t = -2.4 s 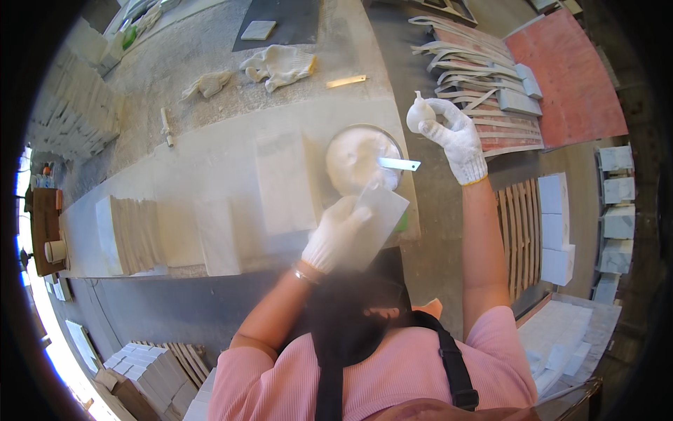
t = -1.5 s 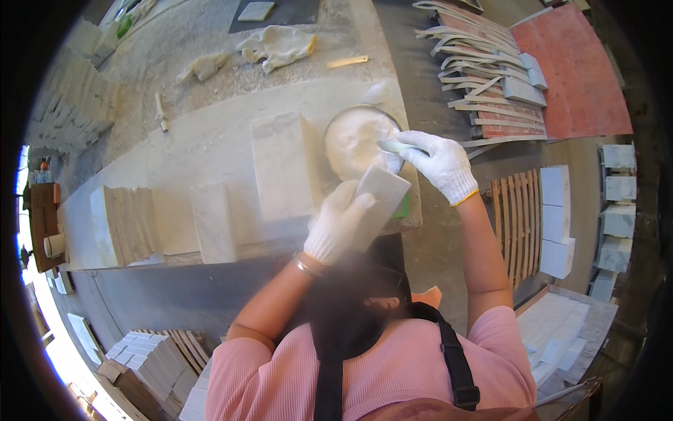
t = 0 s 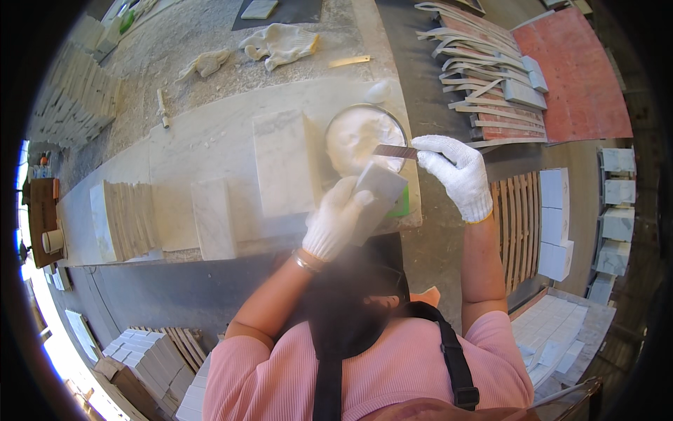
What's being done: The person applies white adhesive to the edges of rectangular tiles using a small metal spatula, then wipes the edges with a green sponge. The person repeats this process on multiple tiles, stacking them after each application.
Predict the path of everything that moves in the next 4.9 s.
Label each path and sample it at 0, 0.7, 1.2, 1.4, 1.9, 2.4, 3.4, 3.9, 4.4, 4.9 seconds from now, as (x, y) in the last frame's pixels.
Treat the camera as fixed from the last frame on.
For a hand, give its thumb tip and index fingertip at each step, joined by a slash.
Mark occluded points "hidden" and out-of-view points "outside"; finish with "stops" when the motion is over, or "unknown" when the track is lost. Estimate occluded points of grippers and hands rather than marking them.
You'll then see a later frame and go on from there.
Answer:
small white squeeze bottle: (379, 91) (379, 91) (407, 89) (419, 135) (417, 168) (417, 167) (411, 91) (379, 93) stops
left hand: (369, 195)/(364, 183) (369, 193)/(370, 189) (370, 194)/(371, 195) (370, 191)/(369, 184) (368, 193)/(367, 189) (369, 192)/(369, 193) (368, 191)/(369, 190) (367, 196)/(366, 185) stops
right hand: (422, 156)/(417, 142) (404, 115)/(414, 103) (400, 102)/(400, 90) (419, 152)/(413, 126) (411, 180)/(408, 162) (409, 180)/(406, 162) (406, 100)/(410, 82) (404, 97)/(401, 79) (410, 143)/(407, 133) (413, 149)/(408, 140)

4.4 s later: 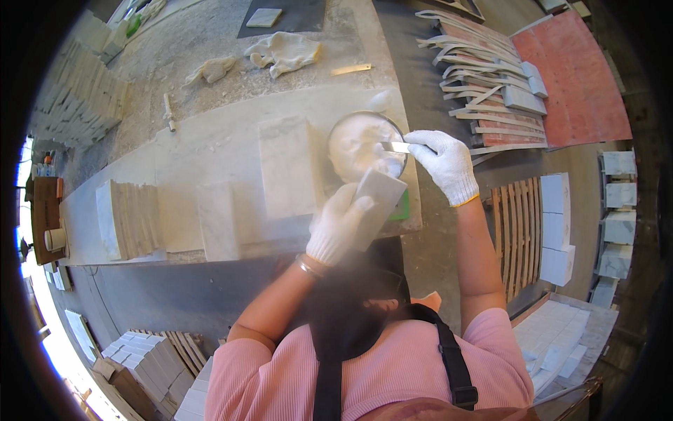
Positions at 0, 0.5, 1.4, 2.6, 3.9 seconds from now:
rectangular white marble tile: (372, 208) (373, 208) (381, 204) (298, 191) (303, 193)
small metal spatula: (401, 147) (397, 154) (409, 161) (341, 189) (321, 208)
left hand: (370, 199)/(365, 188) (370, 198)/(366, 190) (371, 184)/(393, 189) (295, 164)/(297, 132) (309, 156)/(312, 129)
right hand: (410, 149)/(407, 139) (413, 154)/(408, 145) (418, 165)/(416, 153) (362, 197)/(357, 182) (347, 216)/(338, 199)

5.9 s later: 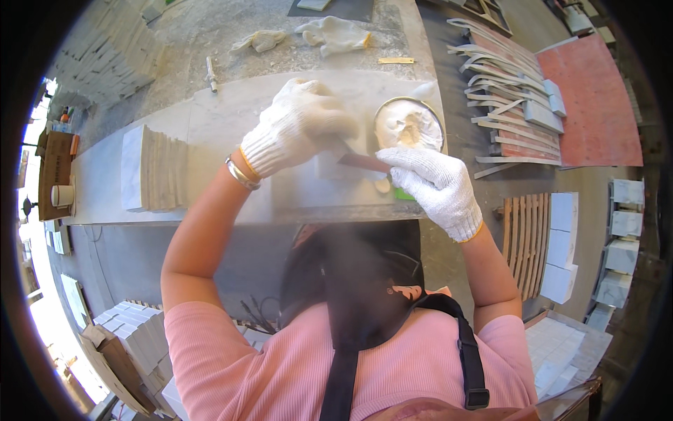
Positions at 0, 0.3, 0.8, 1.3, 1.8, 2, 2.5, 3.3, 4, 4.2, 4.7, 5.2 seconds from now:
rectangular white marble tile: (339, 147) (344, 148) (350, 151) (351, 149) (353, 149) (339, 141) (346, 168) (348, 163) (350, 158) (361, 144) (378, 113) (383, 107)
small metal spatula: (366, 162) (368, 157) (385, 153) (388, 154) (395, 152) (373, 152) (400, 158) (381, 165) (426, 144) (423, 153) (427, 142) (437, 141)
left hand: (336, 145)/(346, 133) (335, 146)/(341, 132) (335, 149)/(344, 133) (335, 147)/(343, 133) (330, 141)/(343, 134) (327, 145)/(338, 137) (332, 196)/(334, 154) (342, 191)/(343, 137) (343, 189)/(346, 139) (350, 176)/(354, 130) (377, 134)/(376, 105) (385, 122)/(389, 99)
right hand: (397, 176)/(387, 156) (396, 176)/(388, 153) (401, 184)/(400, 153) (401, 183)/(400, 150) (408, 181)/(407, 151) (388, 171)/(387, 143) (417, 178)/(414, 155) (402, 182)/(395, 163) (437, 158)/(432, 142) (433, 159)/(428, 151) (442, 155)/(434, 143) (449, 158)/(449, 143)

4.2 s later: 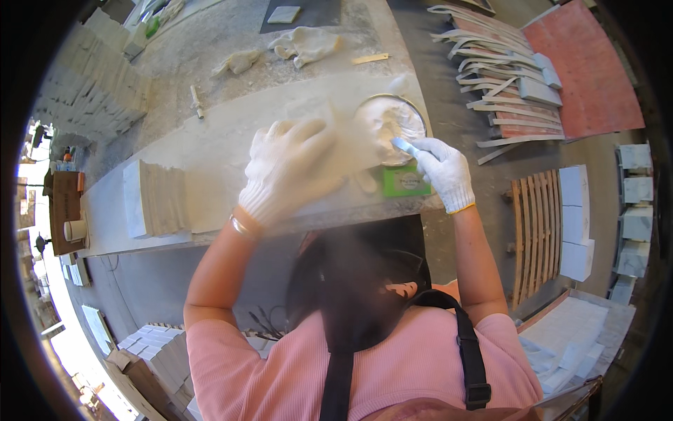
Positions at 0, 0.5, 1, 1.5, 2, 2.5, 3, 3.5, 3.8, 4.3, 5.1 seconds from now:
rectangular white marble tile: (336, 149) (351, 116) (354, 109) (337, 143) (327, 162) (324, 163) (325, 163) (335, 176) (331, 178) stops
small metal spatula: (407, 147) (407, 136) (418, 134) (396, 142) (361, 157) (360, 166) (360, 163) (380, 157) (362, 155) (355, 146) (358, 171)
left hand: (331, 181)/(328, 137) (354, 136)/(348, 108) (359, 124)/(359, 100) (331, 173)/(335, 129) (326, 194)/(323, 151) (327, 194)/(325, 149) (329, 193)/(322, 142) (328, 205)/(330, 158) (325, 207)/(326, 162) (316, 207)/(319, 162) (319, 208)/(320, 163)
right hand: (418, 152)/(413, 145) (423, 147)/(415, 136) (432, 149)/(430, 133) (412, 164)/(408, 143) (382, 173)/(374, 154) (373, 179)/(369, 159) (369, 180)/(364, 160) (389, 176)/(384, 156) (370, 168)/(365, 150) (367, 166)/(357, 150) (370, 189)/(360, 172)

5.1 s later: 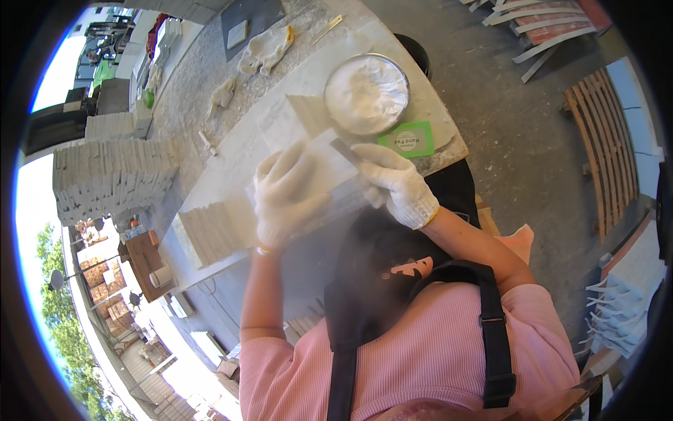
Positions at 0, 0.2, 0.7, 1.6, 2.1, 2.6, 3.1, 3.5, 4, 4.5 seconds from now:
rectangular white marble tile: (321, 168) (321, 167) (323, 170) (326, 168) (325, 166) (324, 167) (323, 164) (322, 164) (321, 164) (307, 163)
small metal spatula: (347, 152) (348, 151) (353, 155) (366, 168) (362, 185) (345, 141) (352, 148) (354, 155) (367, 155) (395, 146)
left hand: (326, 200)/(308, 159) (326, 200)/(307, 159) (327, 200)/(310, 161) (329, 202)/(313, 160) (327, 199)/(312, 158) (326, 197)/(311, 156) (326, 196)/(309, 155) (326, 197)/(308, 156) (325, 197)/(308, 156) (309, 186)/(303, 155)
right hand: (364, 166)/(353, 150) (367, 166)/(354, 152) (372, 173)/(357, 153) (380, 179)/(366, 161) (385, 186)/(370, 174) (366, 153)/(356, 137) (372, 171)/(360, 155) (367, 169)/(357, 153) (379, 163)/(372, 145) (411, 171)/(406, 142)

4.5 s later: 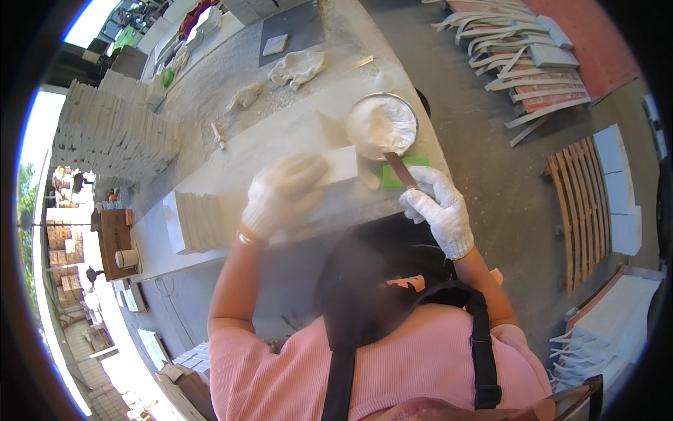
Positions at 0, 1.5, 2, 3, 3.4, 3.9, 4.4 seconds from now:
rectangular white marble tile: (321, 172) (327, 168) (340, 187) stops
small metal spatula: (401, 172) (404, 124) (407, 129) stops
green sponge pad: (406, 172) (406, 172) (405, 176) (386, 189) (378, 190) (360, 173) (363, 166)
left hand: (318, 193)/(319, 164) (337, 193)/(330, 148) (332, 221)/(342, 165) (341, 162)/(323, 125) (344, 160)/(324, 127) (340, 156)/(327, 126) (337, 154)/(325, 124)
right hand: (410, 195)/(408, 172) (416, 130)/(418, 119) (413, 193)/(416, 163) (394, 193)/(387, 162) (372, 200)/(375, 157) (362, 191)/(365, 147) (366, 180)/(371, 143)

